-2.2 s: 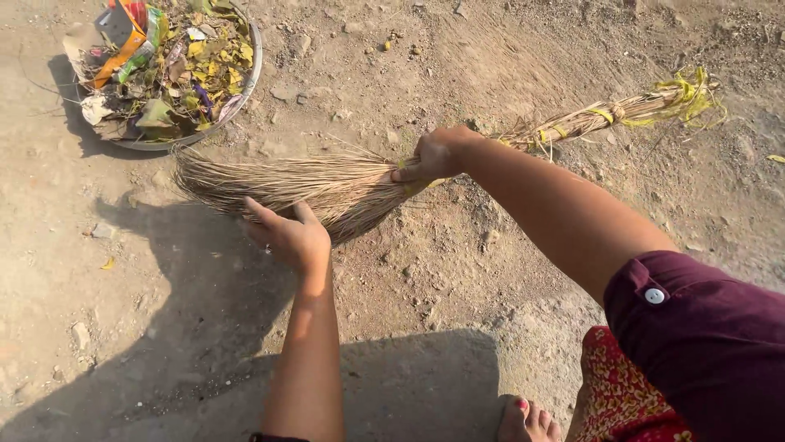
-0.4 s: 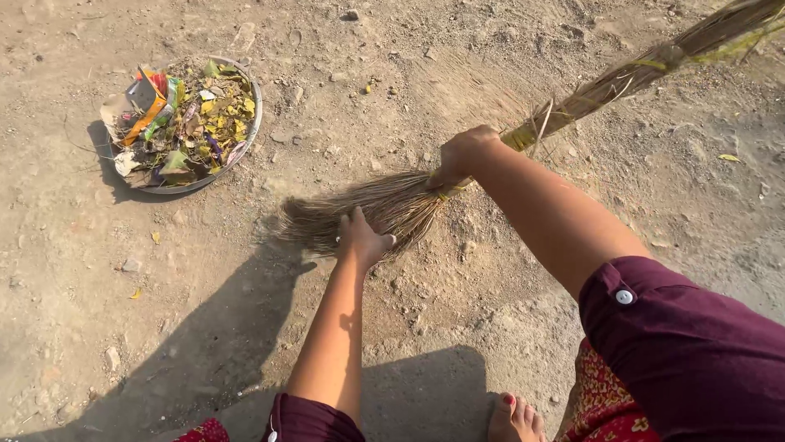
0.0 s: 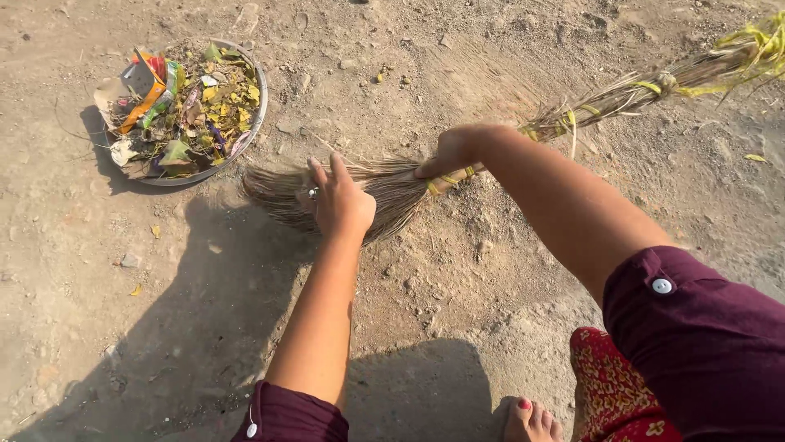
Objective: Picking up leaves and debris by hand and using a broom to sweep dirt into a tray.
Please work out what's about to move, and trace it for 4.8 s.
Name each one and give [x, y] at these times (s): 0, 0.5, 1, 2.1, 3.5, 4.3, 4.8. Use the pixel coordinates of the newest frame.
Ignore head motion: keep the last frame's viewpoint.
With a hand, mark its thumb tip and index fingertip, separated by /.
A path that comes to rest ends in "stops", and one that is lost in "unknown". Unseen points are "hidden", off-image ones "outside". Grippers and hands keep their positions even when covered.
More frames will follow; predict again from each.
straw hand broom with yellow ties: [497, 150] [358, 204] [369, 211] [457, 199] [378, 223] [512, 174] [533, 156]
left hand: [353, 194]/[329, 151] [236, 239]/[224, 237] [247, 223]/[230, 216] [359, 188]/[353, 180] [262, 214]/[253, 202] [411, 159]/[394, 129] [430, 167]/[412, 134]
right hand: [416, 178]/[452, 179] [284, 250]/[294, 235] [281, 240]/[309, 238] [373, 219]/[414, 228] [289, 241]/[316, 241] [433, 157]/[463, 177] [452, 156]/[484, 161]

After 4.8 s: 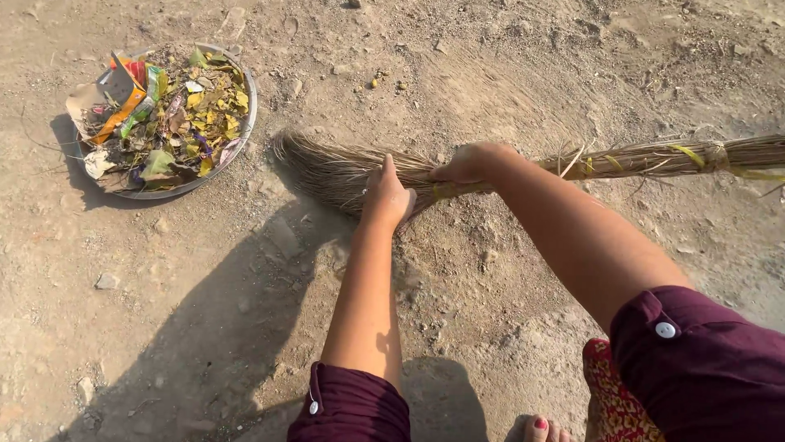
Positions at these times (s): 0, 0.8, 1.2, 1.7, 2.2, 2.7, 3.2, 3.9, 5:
straw hand broom with yellow ties: [515, 174] [515, 133] [527, 123] [549, 132] [548, 128] [561, 113] [536, 101] [531, 88] [481, 112]
left hand: [406, 188]/[384, 153] [379, 183]/[376, 151] [392, 164]/[391, 138] [405, 175]/[386, 124] [380, 168]/[368, 130] [438, 144]/[416, 116] [399, 136]/[378, 110] [382, 134]/[349, 100] [361, 168]/[329, 137]
right hand: [429, 177]/[463, 180] [429, 165]/[462, 156] [442, 144]/[476, 135] [474, 138]/[504, 129] [476, 133]/[509, 131] [475, 106]/[523, 116] [455, 101]/[486, 119] [440, 85]/[467, 101] [404, 105]/[430, 117]

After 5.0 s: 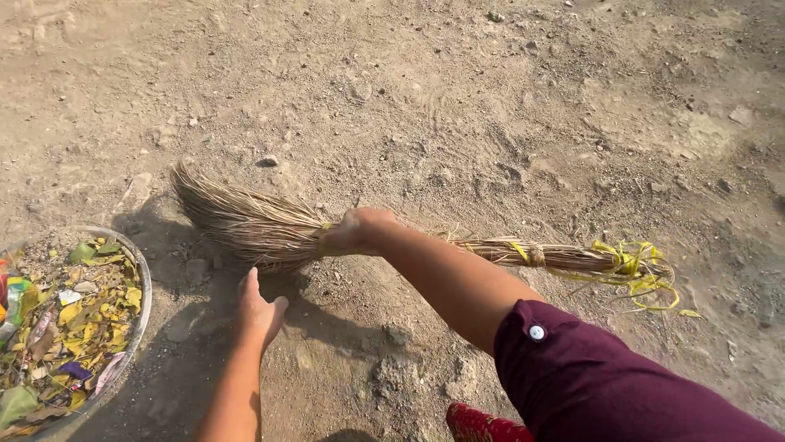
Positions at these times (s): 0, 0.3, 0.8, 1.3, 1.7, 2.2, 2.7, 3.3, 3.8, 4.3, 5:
straw hand broom with yellow ties: [405, 243] [406, 180] [430, 189] [423, 182] [409, 174] [481, 159] [490, 183] [477, 150] [471, 156] [470, 201] [489, 223]
left hand: [286, 299]/[253, 267] [288, 298]/[251, 268] [282, 306]/[251, 284] [291, 293]/[261, 269] [288, 296]/[253, 273] [275, 289]/[262, 271] [303, 301]/[276, 268] [297, 315]/[277, 265] [308, 311]/[287, 257] [298, 311]/[274, 255] [315, 308]/[286, 265]
right hand: [322, 245]/[354, 248] [361, 174]/[362, 150] [383, 180]/[377, 171] [382, 174]/[364, 163] [357, 174]/[347, 162] [441, 151]/[424, 141] [451, 184]/[434, 168] [457, 118]/[465, 103] [444, 130]/[449, 120] [450, 186]/[429, 165] [458, 216]/[440, 188]

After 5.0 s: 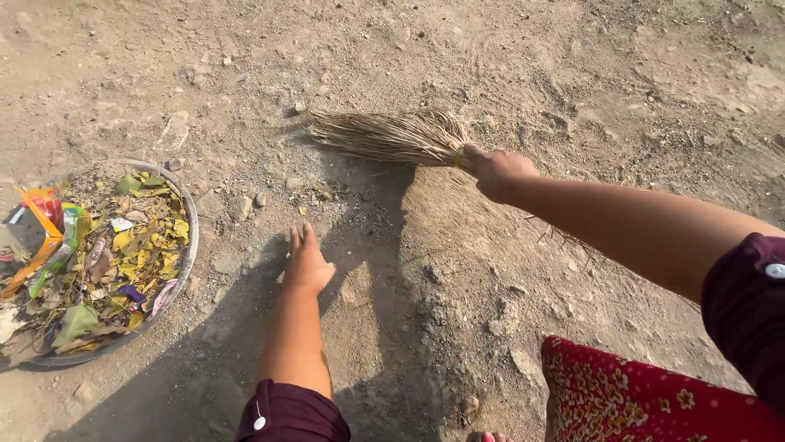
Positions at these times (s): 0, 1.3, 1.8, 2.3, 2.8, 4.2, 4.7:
straw hand broom with yellow ties: [515, 182] [478, 259] [469, 205] stops
small pile of leaf bits and grit: [329, 194] [329, 194] [329, 194] [329, 194] [310, 199] [318, 196] [318, 196]
left hand: [331, 264]/[303, 220] [327, 264]/[296, 221] [348, 266]/[307, 220] [332, 241]/[292, 201] [323, 220]/[296, 192] [322, 231]/[286, 179] [279, 185]/[281, 185]
right hand: [482, 175]/[464, 145] [448, 218]/[446, 185] [356, 231]/[404, 200] [321, 215]/[346, 167] [325, 216]/[335, 181] [318, 164]/[302, 96] [317, 184]/[305, 150]

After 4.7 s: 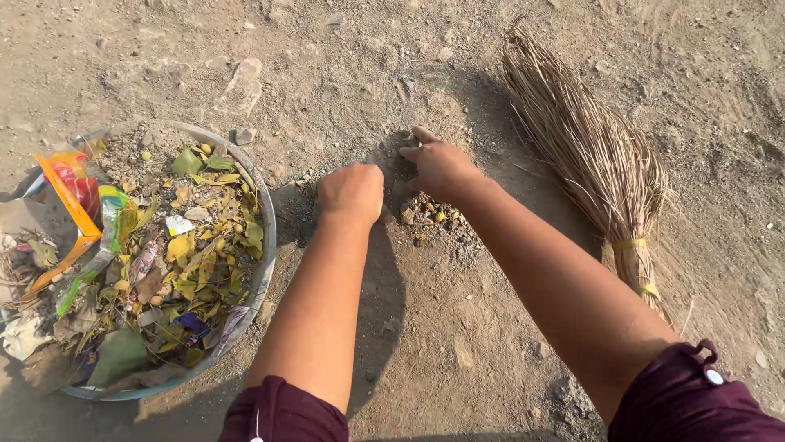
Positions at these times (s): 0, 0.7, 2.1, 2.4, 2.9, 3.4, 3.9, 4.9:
small gray stone: [244, 136] [260, 150] hidden hidden hidden hidden hidden hidden
left hand: [370, 188]/[369, 187] [349, 181]/[277, 136] [306, 216]/[306, 177] [293, 212]/[292, 190] [322, 227]/[314, 219] [230, 232]/[226, 212] [252, 257]/[259, 232] [370, 227]/[369, 204]
right hand: [411, 191]/[402, 151] [436, 204]/[399, 158] [419, 234]/[399, 221] [423, 230]/[403, 219] [420, 218]/[419, 220] [268, 212]/[270, 204] [290, 282]/[281, 260] [415, 265]/[447, 215]

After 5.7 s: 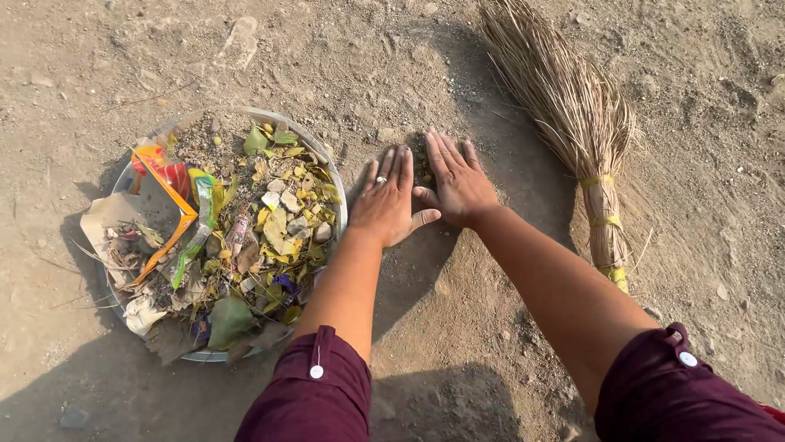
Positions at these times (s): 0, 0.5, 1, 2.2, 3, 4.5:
small pile of leaf bits and grit: [421, 166] [422, 179] [429, 186] [408, 187] [281, 171] [281, 226]
left hand: [442, 213]/[405, 149] [454, 219]/[407, 141] [448, 207]/[387, 162] [395, 158]/[402, 171] [245, 147]/[278, 159] [412, 196]/[357, 166]
right hand: [412, 191]/[429, 133] [420, 204]/[418, 146] [436, 224]/[471, 170] [405, 191]/[410, 180] [275, 161]/[280, 177] [382, 240]/[371, 195]

